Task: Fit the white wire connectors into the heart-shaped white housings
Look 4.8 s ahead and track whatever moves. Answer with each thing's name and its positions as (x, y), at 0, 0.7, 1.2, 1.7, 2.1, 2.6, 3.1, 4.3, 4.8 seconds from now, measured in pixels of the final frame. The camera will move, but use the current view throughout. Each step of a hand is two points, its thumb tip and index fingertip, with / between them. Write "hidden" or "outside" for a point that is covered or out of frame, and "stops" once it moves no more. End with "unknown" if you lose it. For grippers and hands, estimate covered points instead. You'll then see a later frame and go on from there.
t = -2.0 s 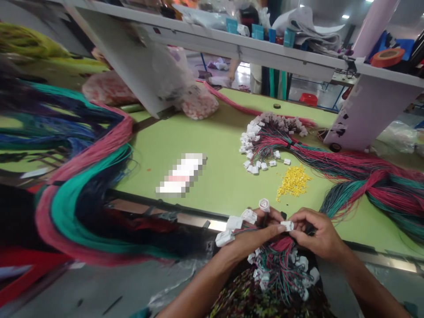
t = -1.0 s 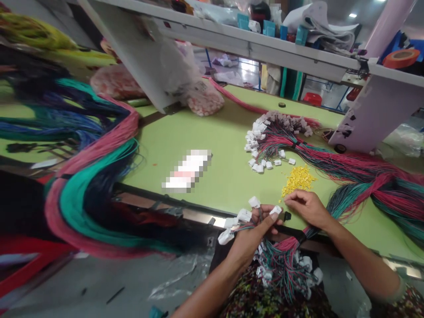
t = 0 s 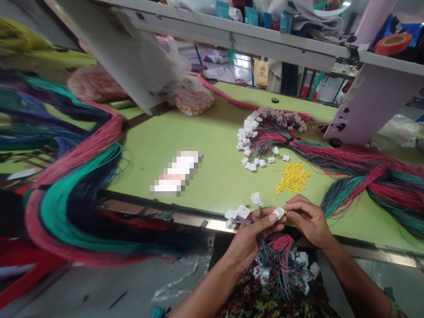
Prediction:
left hand: (279, 215)/(280, 213) (285, 223)/(282, 214) (283, 222)/(284, 215) (281, 222)/(282, 216) (288, 222)/(291, 217) (269, 200)/(273, 200) (279, 203)/(280, 209) (280, 198)/(279, 201) (284, 204)/(281, 201)
right hand: (287, 213)/(282, 212) (290, 218)/(286, 218) (288, 218)/(286, 218) (285, 217)/(286, 215) (288, 218)/(288, 214) (306, 268)/(298, 271) (284, 215)/(282, 201) (297, 196)/(292, 197) (296, 195)/(293, 197)

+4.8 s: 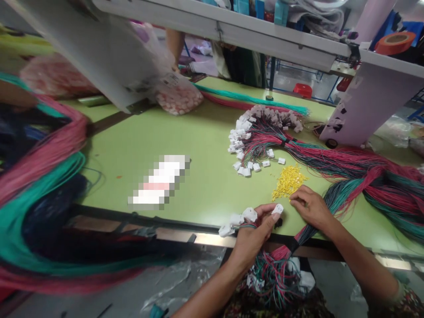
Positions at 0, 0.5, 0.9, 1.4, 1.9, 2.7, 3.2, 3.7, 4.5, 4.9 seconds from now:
red, green and black wire bundle with white connectors: (280, 254) (280, 256) (281, 256) (281, 255) (279, 255) (284, 264) (280, 257) stops
left hand: (280, 213)/(277, 209) (278, 219)/(281, 210) (278, 221)/(283, 212) (277, 223)/(286, 215) (277, 215)/(283, 211) (287, 227)/(287, 221) (287, 227)/(285, 221) (287, 227)/(284, 220) (283, 224)/(283, 217) (281, 224)/(284, 219)
right hand: (292, 200)/(289, 202) (289, 214)/(284, 216) (289, 216)/(283, 218) (284, 216)/(286, 214) (304, 254)/(302, 253) (290, 225)/(289, 224) (299, 202)/(294, 203) (295, 199)/(293, 201) (292, 205)/(290, 208) (293, 222)/(286, 224)

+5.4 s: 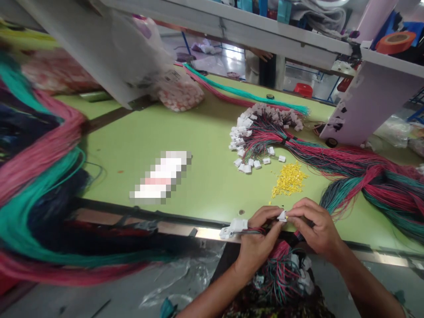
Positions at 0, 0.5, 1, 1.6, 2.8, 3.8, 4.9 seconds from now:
left hand: (281, 221)/(284, 215) (282, 222)/(286, 217) (285, 222)/(289, 218) (271, 206)/(281, 210) (277, 243)/(282, 234) (276, 220)/(279, 211) (278, 227)/(285, 217)
right hand: (291, 217)/(285, 219) (290, 221)/(289, 220) (289, 219)/(291, 215) (306, 260)/(304, 263) (277, 204)/(270, 205) (287, 211)/(284, 212) (288, 221)/(285, 223)

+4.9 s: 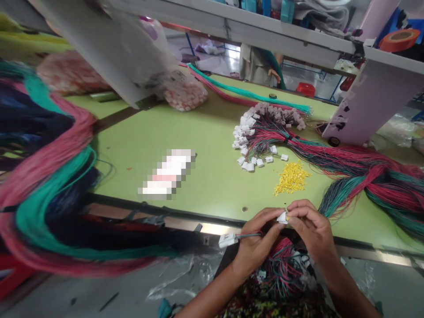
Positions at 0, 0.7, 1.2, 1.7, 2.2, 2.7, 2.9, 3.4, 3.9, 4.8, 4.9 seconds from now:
left hand: (280, 224)/(287, 214) (286, 226)/(289, 215) (281, 213)/(289, 218) (283, 222)/(284, 213) (270, 217)/(271, 210) (274, 217)/(272, 210) (276, 218)/(277, 212) (280, 220)/(283, 215) (284, 222)/(281, 214) (283, 221)/(288, 212) (284, 221)/(288, 212)
right hand: (290, 218)/(287, 220) (290, 222)/(288, 213) (297, 270)/(297, 271) (284, 217)/(283, 217) (281, 197)/(277, 198) (278, 197)/(277, 200) (282, 207)/(281, 210) (287, 208)/(285, 209) (287, 219)/(285, 218) (290, 216)/(287, 218) (290, 215)/(287, 218)

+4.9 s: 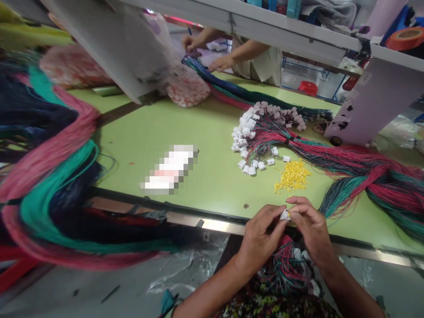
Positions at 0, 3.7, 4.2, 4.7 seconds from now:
red, green and black wire bundle with white connectors: hidden (301, 153) (293, 145) (291, 147)
left hand: (285, 219)/(290, 210) (258, 208)/(261, 206) (259, 207)/(264, 208) (260, 207)/(266, 206)

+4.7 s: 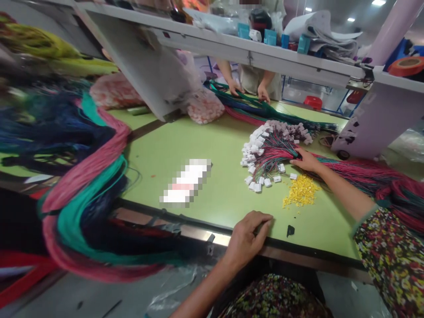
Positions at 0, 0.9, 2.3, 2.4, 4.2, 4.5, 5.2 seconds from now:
red, green and black wire bundle with white connectors: (298, 161) (304, 162) (297, 161) (297, 161) (305, 245) stops
red and black wire bundle with white connectors: (295, 154) (301, 150) (301, 148) (303, 143) (296, 160) stops
left hand: (269, 222)/(275, 221) (274, 180)/(282, 164) (286, 175)/(291, 168) (292, 179)/(296, 171) unknown
right hand: (290, 161)/(291, 152) (297, 147)/(297, 143) (297, 153)/(299, 153) (300, 146)/(302, 147) (320, 236)/(304, 233) (298, 212)/(292, 201) (286, 176)/(287, 175)

